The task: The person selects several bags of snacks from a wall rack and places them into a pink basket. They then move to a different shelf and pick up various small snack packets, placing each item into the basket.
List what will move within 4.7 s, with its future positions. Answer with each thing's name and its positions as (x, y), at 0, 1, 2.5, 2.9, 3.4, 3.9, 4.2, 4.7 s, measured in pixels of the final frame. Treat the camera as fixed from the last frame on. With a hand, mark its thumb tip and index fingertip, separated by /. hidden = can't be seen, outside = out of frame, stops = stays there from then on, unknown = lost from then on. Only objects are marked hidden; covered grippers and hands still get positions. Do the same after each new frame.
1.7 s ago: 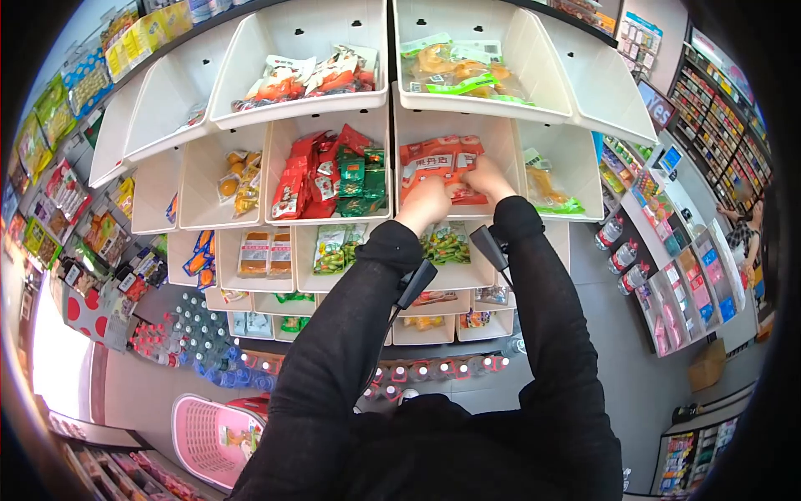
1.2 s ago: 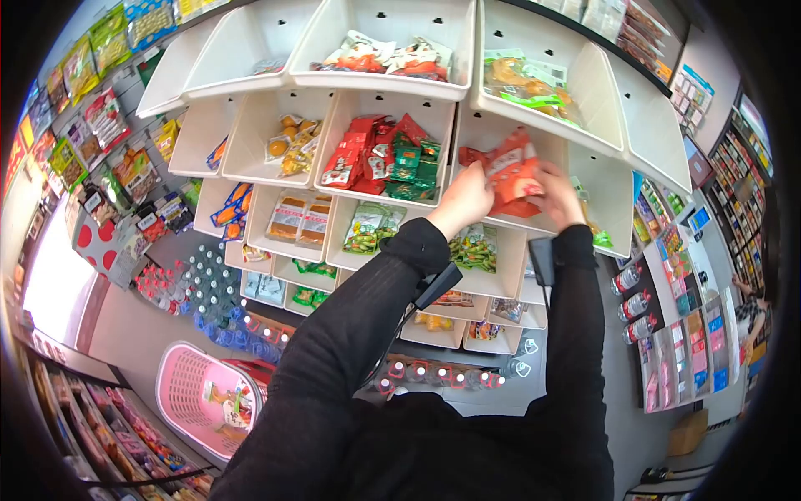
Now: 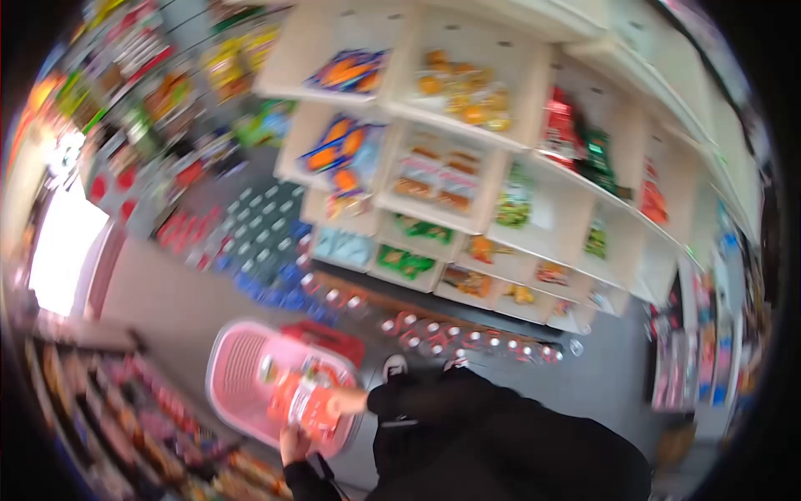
orange-red hawthorn snack bag: (304, 401) (308, 380) stops
small dark green snack packet: hidden hidden (350, 375) (309, 392) hidden hidden hidden hidden
small red and white snack packet: hidden hidden hidden hidden hidden (582, 142) (581, 146) (612, 141)
left hand: (300, 424)/(301, 421) (386, 252)/(384, 238) (344, 381)/(344, 380) (304, 392)/(305, 392) (323, 396)/(322, 393) (460, 280)/(465, 237) (585, 164)/(584, 140) (579, 163)/(564, 127)
right hand: (339, 412)/(336, 414) (589, 184)/(591, 169) (356, 374)/(352, 365) (315, 389)/(314, 385) (317, 396)/(322, 395) (520, 243)/(507, 227) (582, 144)/(584, 143) (605, 145)/(605, 148)

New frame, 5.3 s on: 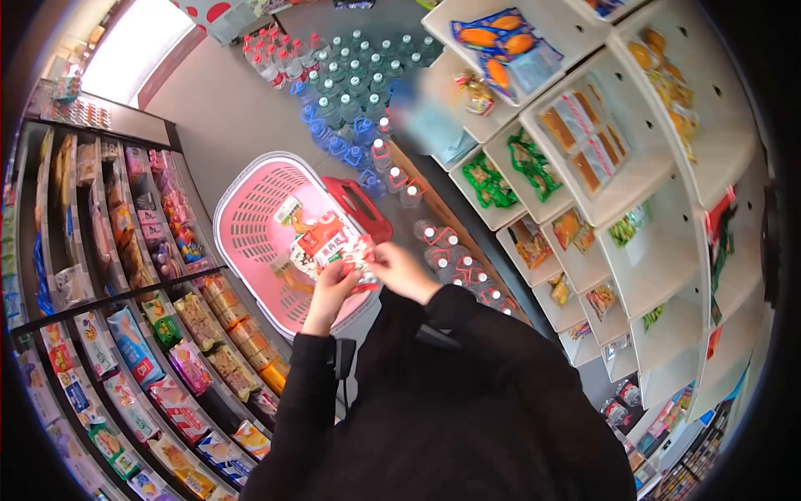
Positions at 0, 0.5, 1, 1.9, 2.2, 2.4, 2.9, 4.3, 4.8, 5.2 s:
small red and white snack packet: (354, 261) (326, 269) (363, 294) hidden hidden hidden hidden hidden hidden hidden
small yellow snack packet: hidden hidden hidden (684, 108) (718, 83) (502, 156) (318, 282) hidden hidden hidden
blue and orange snack packet: hidden hidden outside outside outside outside outside outside outside (323, 242)
left hand: (359, 273)/(360, 261) (327, 286)/(327, 282) (337, 234)/(335, 226) (674, 103)/(679, 90) (707, 104)/(696, 53) (485, 189)/(488, 142) (319, 284)/(319, 285) outside outside (317, 240)/(320, 226)
right hand: (370, 265)/(376, 254) (328, 299)/(330, 295) (443, 256)/(438, 239) (688, 132)/(684, 125) (722, 114)/(709, 68) (518, 191)/(496, 142) (329, 284)/(333, 273) outside outside (345, 252)/(340, 244)

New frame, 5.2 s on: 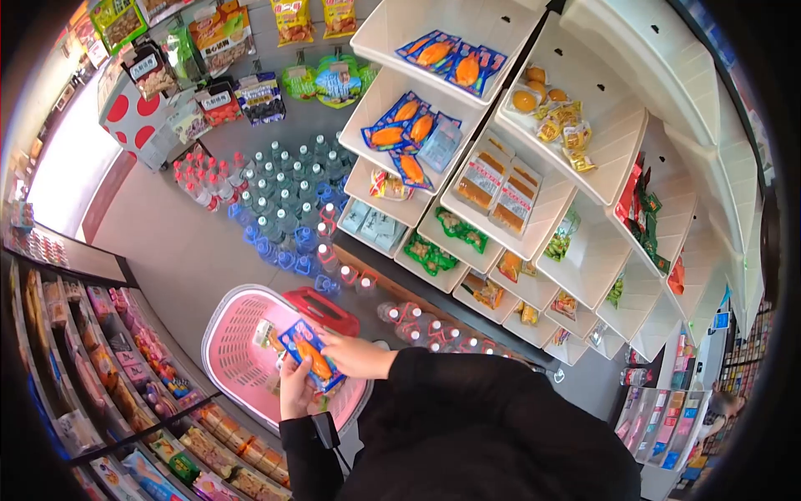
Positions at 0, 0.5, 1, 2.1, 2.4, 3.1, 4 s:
blue and orange snack packet: (312, 356) (330, 367) (330, 367) (330, 367) (330, 367) hidden hidden
blue and orange snack packet with pale back: (441, 144) (441, 144) (441, 131) (301, 353) (312, 389) hidden hidden
clear packet of brown spicy slices: (483, 174) (483, 174) (483, 174) (483, 174) (483, 174) (483, 174) (510, 199)
left hand: (308, 356)/(307, 344) (318, 376)/(313, 369) (333, 231)/(332, 216) (309, 373)/(312, 365) (313, 399)/(315, 395) (498, 250)/(498, 229) (506, 215)/(504, 208)
right hand: (336, 360)/(329, 354) (361, 262)/(354, 255) (420, 151)/(421, 150) (333, 363)/(326, 349) (336, 398)/(332, 391) (526, 243)/(525, 238) (538, 249)/(545, 228)

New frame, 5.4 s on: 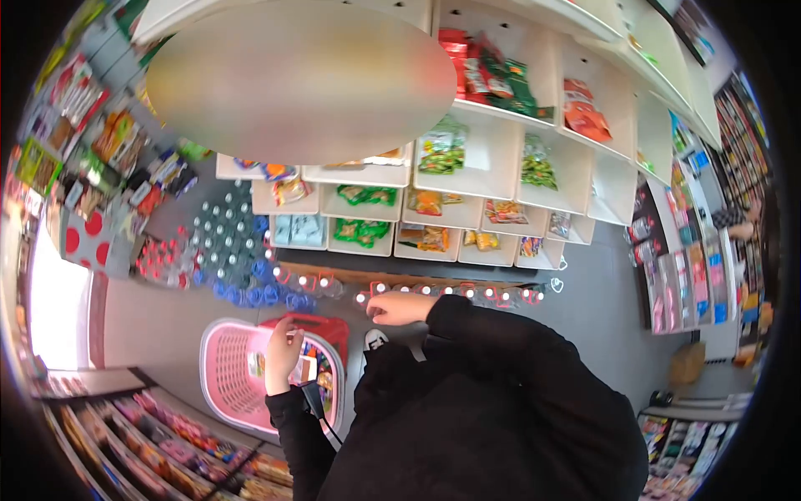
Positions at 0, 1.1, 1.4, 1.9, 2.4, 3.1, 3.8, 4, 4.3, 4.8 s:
green and white pea packet: (439, 148) (441, 149) (465, 147) (327, 337) (310, 392) hidden hidden hidden hidden hidden
second green and white pea packet: (535, 162) (535, 162) (535, 162) (535, 162) (535, 162) (535, 162) (563, 173) (540, 205) (402, 304) (306, 385)
left hand: (301, 333)/(290, 320) (441, 166)/(426, 149) (447, 168)/(429, 162) (319, 360)/(317, 348) (309, 409)/(309, 404) (532, 190)/(528, 176) (553, 176)/(546, 177) (535, 216)/(531, 205) (399, 319)/(392, 303) (304, 402)/(304, 397)
right hand: (377, 320)/(372, 316) (446, 154)/(451, 156) (479, 156)/(471, 158) (345, 342)/(345, 345) (350, 369)/(352, 370) (548, 169)/(548, 166) (577, 189)/(568, 185) (555, 234)/(544, 226) (424, 317)/(414, 312) (367, 373)/(366, 375)

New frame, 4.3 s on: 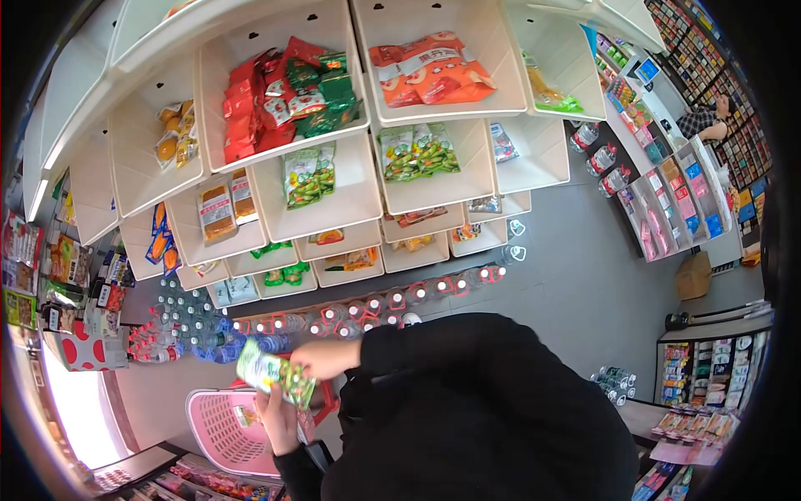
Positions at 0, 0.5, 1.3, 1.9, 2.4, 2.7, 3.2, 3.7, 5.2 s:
second green and white pea packet: (277, 373) (276, 430) hidden hidden hidden hidden hidden hidden (249, 425)
white packet with blue border: (502, 143) (502, 143) (502, 143) (488, 157) (526, 147) (517, 180) (282, 340) (264, 434) hidden
left hand: (278, 386)/(273, 370) (279, 445)/(279, 440) (486, 241)/(487, 213) (514, 160)/(499, 154) (518, 161)/(507, 161) (500, 182)/(499, 192) (277, 368)/(279, 363) (274, 450)/(273, 445) (184, 287)/(183, 280)
right hand: (308, 376)/(300, 371) (309, 416)/(310, 417) (522, 182)/(515, 177) (502, 146)/(508, 147) (544, 146)/(540, 149) (543, 185)/(533, 184) (309, 324)/(306, 326) (274, 427)/(274, 425) (202, 278)/(195, 255)

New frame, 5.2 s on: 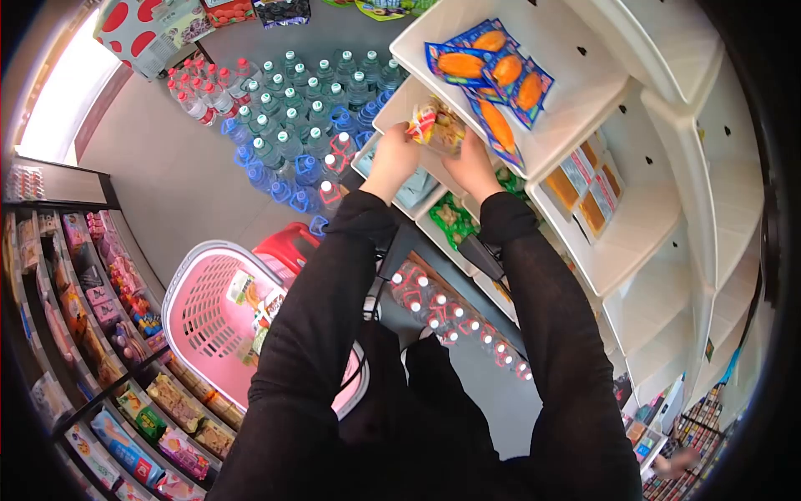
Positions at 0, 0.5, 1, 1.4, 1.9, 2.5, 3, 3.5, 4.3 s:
white packet with blue border: hidden hidden hidden hidden hidden (313, 393) (313, 393) (320, 373) hidden
bunch of yellow and red snack packets: (436, 128) (443, 122) (434, 128) (415, 150) (256, 393) (278, 345) (263, 323) (253, 306) (330, 330)
left hand: (412, 141)/(409, 126) (434, 133)/(421, 135) (430, 137)/(405, 130) (408, 162)/(386, 131) (248, 423)/(210, 395) (267, 375)/(258, 359) (249, 325)/(251, 319) (226, 296)/(228, 295) (518, 217)/(516, 208)
right hand: (443, 164)/(462, 130) (428, 159)/(452, 139) (421, 166)/(437, 149) (387, 203)/(407, 158) (300, 441)/(281, 380) (282, 395)/(285, 370) (274, 364)/(279, 322) (304, 379)/(298, 351) (521, 220)/(523, 217)

